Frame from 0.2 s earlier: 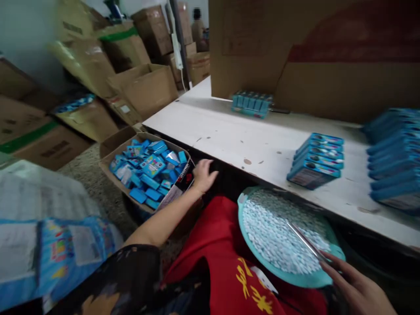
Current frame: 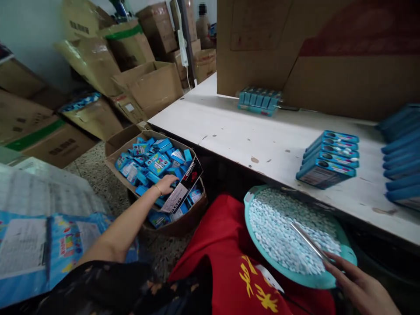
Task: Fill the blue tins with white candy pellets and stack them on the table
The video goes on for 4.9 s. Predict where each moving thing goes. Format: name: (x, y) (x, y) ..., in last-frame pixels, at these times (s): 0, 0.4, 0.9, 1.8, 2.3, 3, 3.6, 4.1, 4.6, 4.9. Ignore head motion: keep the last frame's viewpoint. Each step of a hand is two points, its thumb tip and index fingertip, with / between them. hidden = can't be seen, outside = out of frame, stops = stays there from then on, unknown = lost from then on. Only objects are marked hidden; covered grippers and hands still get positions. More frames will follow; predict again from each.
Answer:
narrow metal scoop: (311, 243) (305, 242) (321, 256) (306, 220) (298, 225) (290, 231) (305, 218) (314, 224) (289, 232) (300, 225)
blue candy tin: hidden hidden (227, 239) (269, 203) (282, 212) (275, 218) (278, 207) (274, 204) (275, 214) (263, 199)
left hand: (173, 186)/(179, 176) (168, 179)/(171, 170) (232, 247)/(238, 233) (270, 210)/(270, 199) (272, 214)/(281, 206) (278, 212)/(272, 206) (278, 214)/(278, 203) (274, 211)/(273, 199) (276, 211)/(271, 203) (264, 206)/(262, 195)
right hand: (326, 264)/(321, 254) (317, 258)/(315, 250) (335, 272)/(329, 264) (319, 237)/(313, 226) unknown

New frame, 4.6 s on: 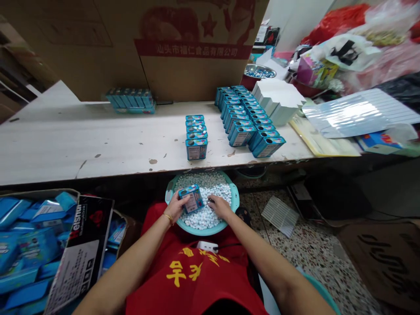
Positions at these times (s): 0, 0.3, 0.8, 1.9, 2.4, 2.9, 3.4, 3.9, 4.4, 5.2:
narrow metal scoop: (209, 200) (208, 193) (203, 192) (210, 192) (201, 195) (199, 195) (210, 203) (205, 199) (204, 190) (179, 121)
blue candy tin: (191, 199) (177, 193) (192, 195) (177, 196) (191, 194) (188, 195) (182, 195) (189, 197) (186, 189) (196, 158)
left hand: (189, 196)/(186, 191) (180, 199)/(176, 190) (193, 201)/(192, 189) (179, 200)/(175, 191) (190, 202)/(188, 190) (188, 203)/(186, 191) (184, 202)/(180, 191) (188, 203)/(185, 192) (188, 193)/(186, 182) (199, 162)/(183, 145)
right hand: (209, 203)/(207, 198) (217, 199)/(214, 193) (208, 196)/(207, 191) (216, 200)/(213, 194) (208, 197)/(207, 194) (207, 196)/(208, 195) (217, 205)/(214, 203) (216, 202)/(211, 198) (219, 195)/(214, 188) (188, 127)/(188, 124)

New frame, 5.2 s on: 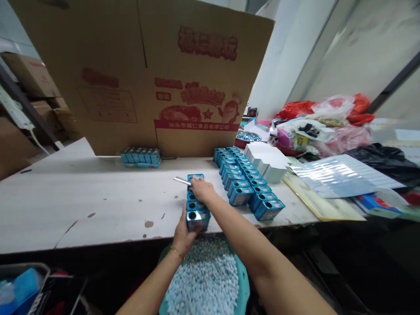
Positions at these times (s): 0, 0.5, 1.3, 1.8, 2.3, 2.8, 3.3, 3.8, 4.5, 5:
narrow metal scoop: (184, 181) (198, 158) (206, 256) outside outside (227, 288) (211, 277) (204, 271) (226, 278) (212, 280)
blue candy tin: (198, 220) (209, 184) (215, 170) stops
row of blue candy tins: (196, 193) (207, 169) (213, 159) stops
blue candy tin: hidden hidden hidden hidden outside outside (153, 310) (184, 270) (180, 268) (183, 281)
left hand: (201, 225)/(185, 204) (210, 189)/(200, 173) (124, 233)/(112, 218) outside outside outside outside/(154, 291) (186, 285)/(186, 261) (183, 284)/(180, 262) (183, 283)/(181, 266)
right hand: (191, 187)/(192, 184) (204, 162)/(204, 161) (214, 269)/(212, 272) outside outside (241, 298)/(234, 287) (213, 283)/(211, 272) (219, 282)/(211, 270) (238, 287)/(234, 281) (212, 284)/(209, 273)

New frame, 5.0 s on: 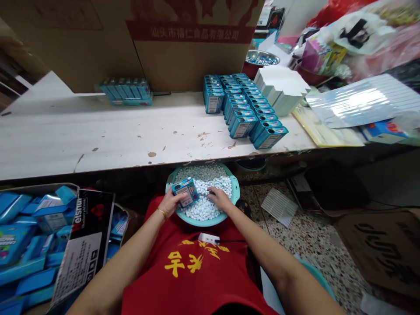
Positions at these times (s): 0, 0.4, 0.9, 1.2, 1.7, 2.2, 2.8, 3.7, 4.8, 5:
narrow metal scoop: (209, 193) (209, 184) (201, 184) (201, 186) (208, 192) (211, 184) (198, 185) (207, 193) (200, 186) (203, 186)
blue candy tin: (186, 192) (184, 187) (190, 188) (190, 188) (189, 191) (179, 185) (191, 188) (190, 191) (191, 188) (187, 188)
left hand: (186, 193)/(184, 185) (187, 194)/(184, 183) (190, 195)/(191, 182) (191, 195)/(191, 182) (192, 192)/(187, 184) (183, 192)/(179, 181) (191, 194)/(192, 181) stops
right hand: (209, 195)/(207, 190) (218, 191)/(213, 185) (209, 187)/(209, 185) (212, 186)/(209, 184) (213, 195)/(210, 192) (219, 191)/(215, 186) (206, 185)/(205, 182) (209, 196)/(207, 192) (209, 186)/(209, 186) (214, 186)/(212, 185)

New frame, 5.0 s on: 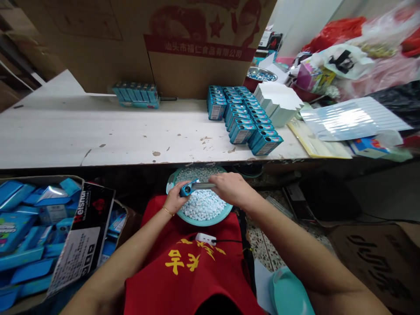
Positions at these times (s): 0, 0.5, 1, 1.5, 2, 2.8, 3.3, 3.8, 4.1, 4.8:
narrow metal scoop: (204, 186) (208, 198) (203, 191) (206, 188) (220, 190) (218, 201) (220, 200) (219, 205) (214, 203) (206, 195)
blue candy tin: (188, 188) (180, 188) (188, 190) (186, 191) (197, 153) (245, 141) stops
blue candy tin: hidden hidden hidden hidden hidden hidden hidden (51, 198) (102, 202) (194, 195)
left hand: (189, 195)/(190, 183) (182, 194)/(180, 184) (187, 197)/(189, 184) (180, 196)/(188, 184) (202, 159)/(195, 148) (131, 160)/(113, 151) (90, 216)/(64, 207) (49, 196)/(51, 200) (105, 210)/(90, 194) (195, 192)/(191, 188)
right hand: (215, 185)/(213, 185) (213, 200)/(210, 197) (210, 195)/(208, 193) (216, 192)/(213, 188) (229, 198)/(224, 192) (231, 206)/(225, 200) (225, 206)/(226, 200) (224, 210)/(224, 205) (221, 208)/(220, 203) (207, 198)/(205, 194)

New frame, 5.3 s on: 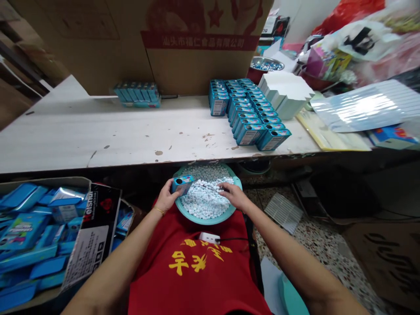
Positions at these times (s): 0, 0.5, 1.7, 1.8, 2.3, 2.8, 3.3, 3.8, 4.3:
narrow metal scoop: (213, 186) (204, 185) (213, 184) (210, 185) (203, 184) (226, 192) (215, 187) (206, 183) (215, 181)
blue candy tin: (182, 185) (193, 187) (188, 185) (190, 185) (194, 186) (189, 186) stops
left hand: (183, 190)/(179, 181) (193, 193)/(194, 182) (189, 190)/(185, 180) (193, 190)/(189, 180) (194, 192)/(194, 181) (189, 188)/(184, 181) (187, 190)/(183, 181) (192, 190)/(191, 181) (188, 190)/(184, 181)
right hand: (220, 193)/(217, 187) (215, 184)/(214, 183) (222, 190)/(218, 185) (220, 190)/(216, 185) (212, 182)/(213, 184) (235, 196)/(232, 193) (217, 193)/(215, 186) (216, 187)/(212, 180) (228, 185)/(224, 182)

